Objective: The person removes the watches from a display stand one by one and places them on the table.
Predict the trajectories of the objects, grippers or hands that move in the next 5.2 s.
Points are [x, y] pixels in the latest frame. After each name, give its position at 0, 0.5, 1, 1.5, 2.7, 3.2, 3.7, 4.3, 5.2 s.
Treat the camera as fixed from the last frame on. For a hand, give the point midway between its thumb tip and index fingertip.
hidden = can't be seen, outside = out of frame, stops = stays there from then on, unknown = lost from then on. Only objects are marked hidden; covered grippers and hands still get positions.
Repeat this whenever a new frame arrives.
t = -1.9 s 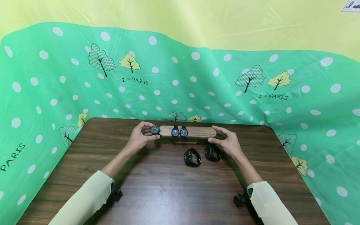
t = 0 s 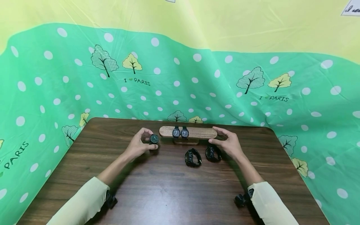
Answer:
black watch with round dark face: [154, 140] [157, 143] [158, 146] [162, 150] [166, 155] [166, 156] [166, 156] [165, 159] [165, 159]
left hand: [159, 142] [162, 144] [164, 147] [168, 151] [175, 158] [176, 159] [176, 158] [173, 151] [172, 142]

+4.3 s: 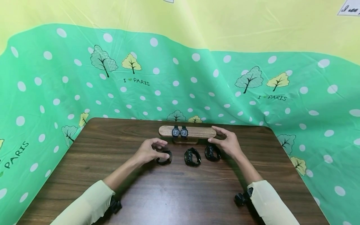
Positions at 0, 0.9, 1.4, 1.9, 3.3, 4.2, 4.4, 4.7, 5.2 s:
left hand: [173, 151] [172, 141] [172, 138] [172, 136] [179, 135] [182, 135] stops

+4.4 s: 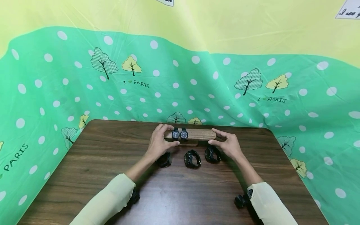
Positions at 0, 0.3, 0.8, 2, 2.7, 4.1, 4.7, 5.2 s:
black square-faced watch with thin band: [175, 134] [175, 134] [175, 134] [173, 133] [169, 132] [163, 130] [160, 130] [156, 130]
left hand: [182, 137] [182, 137] [182, 136] [180, 135] [177, 133] [171, 131] [167, 130] [163, 128]

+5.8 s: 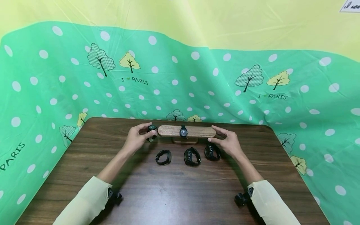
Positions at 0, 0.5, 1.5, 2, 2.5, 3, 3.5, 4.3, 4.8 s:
black square-faced watch with thin band: [152, 131] [150, 135] [153, 143] [151, 149] [148, 153] [148, 156] [148, 157] stops
left hand: [158, 127] [155, 129] [158, 136] [156, 141] [153, 144] [153, 148] [153, 149] [153, 144] [159, 136]

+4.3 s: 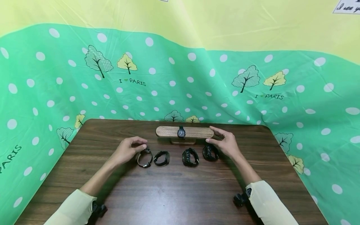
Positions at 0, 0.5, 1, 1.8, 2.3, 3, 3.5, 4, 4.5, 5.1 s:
left hand: [151, 145] [157, 136] [162, 136] [170, 135] [173, 134] [178, 134] [183, 135] [186, 135] stops

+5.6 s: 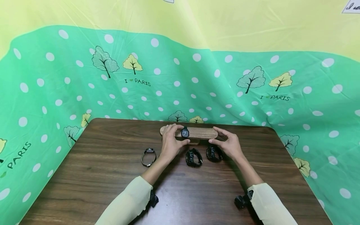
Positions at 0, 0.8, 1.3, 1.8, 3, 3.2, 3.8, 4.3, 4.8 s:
black square-faced watch with blue dial: [185, 133] [184, 132] [183, 132] [182, 132] [178, 131] [178, 131] [175, 130] [173, 130] [170, 130]
left hand: [192, 135] [191, 134] [190, 133] [189, 133] [186, 132] [185, 132] [182, 131] [180, 131] [176, 130]

